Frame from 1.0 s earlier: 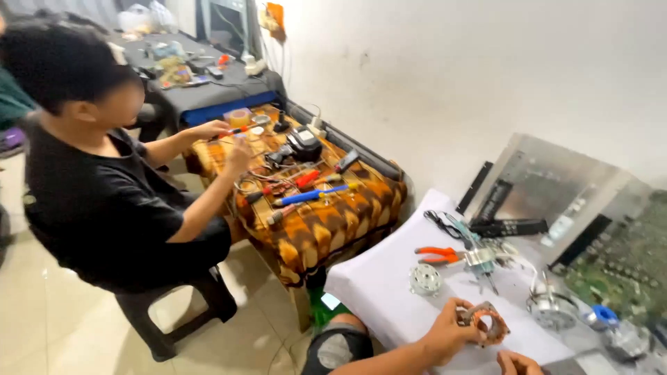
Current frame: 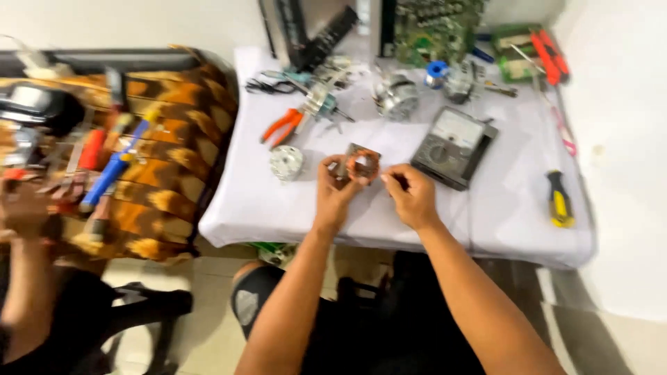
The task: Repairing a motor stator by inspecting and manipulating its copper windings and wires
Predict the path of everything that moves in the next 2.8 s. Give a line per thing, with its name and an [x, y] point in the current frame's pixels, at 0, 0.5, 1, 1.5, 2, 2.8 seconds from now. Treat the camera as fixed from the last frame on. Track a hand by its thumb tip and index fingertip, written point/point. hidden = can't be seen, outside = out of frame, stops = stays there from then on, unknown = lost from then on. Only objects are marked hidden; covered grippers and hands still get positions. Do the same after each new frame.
motor stator with copper windings: [361, 164] [363, 165] [359, 172] [370, 179] [365, 177] [361, 181]
left hand: [366, 179]/[342, 158] [372, 181]/[348, 155] [349, 170]/[352, 161] [364, 179]/[354, 158] [345, 168]/[348, 158] [354, 177]/[347, 157]
right hand: [386, 175]/[385, 177] [390, 170]/[390, 171] [394, 181]/[394, 160] [377, 190]/[392, 152] [380, 194]/[385, 186] [381, 186]/[381, 184]

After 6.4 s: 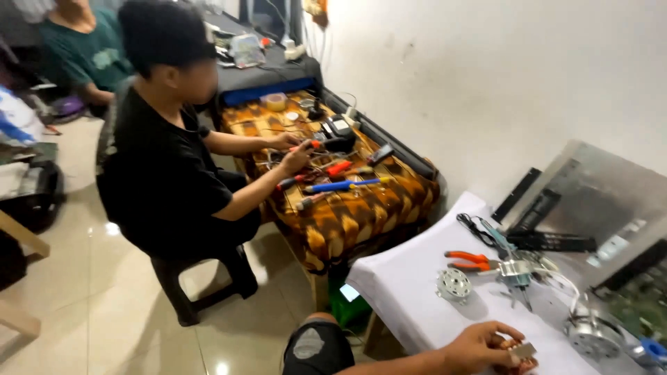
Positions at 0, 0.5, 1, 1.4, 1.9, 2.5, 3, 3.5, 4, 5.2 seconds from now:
motor stator with copper windings: [519, 355] [522, 356] [516, 351] [517, 347] [519, 344] [511, 338] [515, 342] [514, 343] [513, 346] [515, 352]
left hand: [514, 360]/[521, 339] [516, 362]/[524, 339] [511, 358]/[519, 335] [514, 353]/[520, 331] [516, 350]/[521, 327] [511, 348]/[514, 323] [510, 348]/[513, 319] [505, 343]/[514, 320] [502, 342]/[513, 322] [507, 357]/[521, 334]

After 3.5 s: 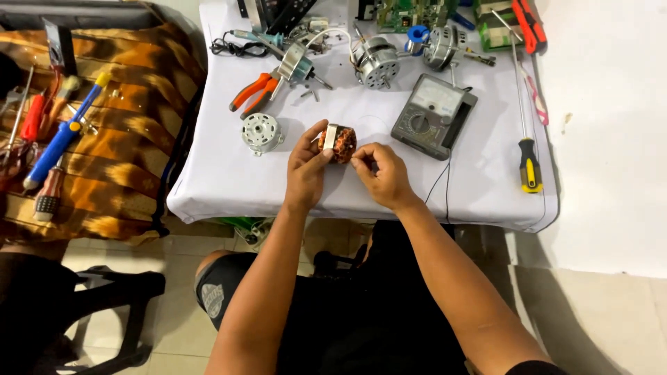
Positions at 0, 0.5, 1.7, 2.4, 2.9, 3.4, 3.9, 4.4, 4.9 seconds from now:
motor stator with copper windings: [337, 143] [339, 144] [346, 146] [343, 144] [343, 143] [336, 143] [344, 145] [345, 141] [350, 147]
left hand: [331, 151]/[324, 122] [330, 151]/[326, 123] [343, 157]/[340, 126] [341, 156]/[335, 125] [340, 153]/[335, 123] [340, 156]/[331, 129] [341, 157]/[333, 123] [344, 156]/[330, 123] [357, 171]/[353, 150]
right hand: [353, 158]/[355, 156] [352, 163]/[356, 159] [366, 155]/[366, 158] [361, 155]/[358, 157] [360, 151]/[361, 149] [348, 155]/[355, 153] [358, 155]/[359, 151] [357, 155]/[361, 145] [364, 157]/[373, 150]

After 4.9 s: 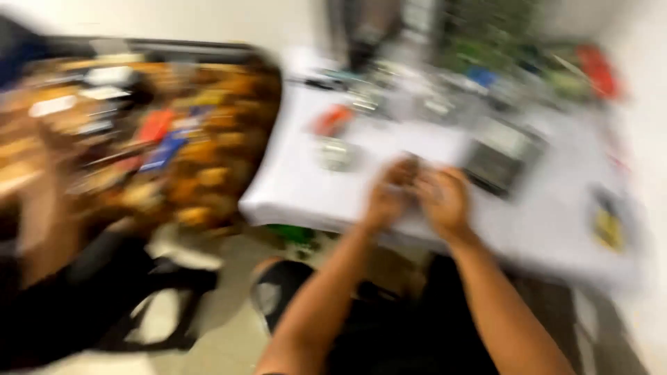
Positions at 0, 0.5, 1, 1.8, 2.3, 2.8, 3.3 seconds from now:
motor stator with copper windings: [406, 172] [397, 166] [397, 173] [392, 167] [398, 169] [400, 173] [401, 175]
left hand: [411, 195]/[409, 175] [401, 188]/[392, 157] [400, 193]/[387, 155] [388, 178]/[381, 152] [384, 179]/[383, 150] [384, 184]/[385, 152] [387, 185]/[389, 153]
right hand: [419, 183]/[428, 177] [418, 174]/[420, 177] [422, 170]/[425, 169] [402, 183]/[408, 175] [414, 180]/[415, 179] [415, 179]/[415, 179] [413, 183]/[412, 184]

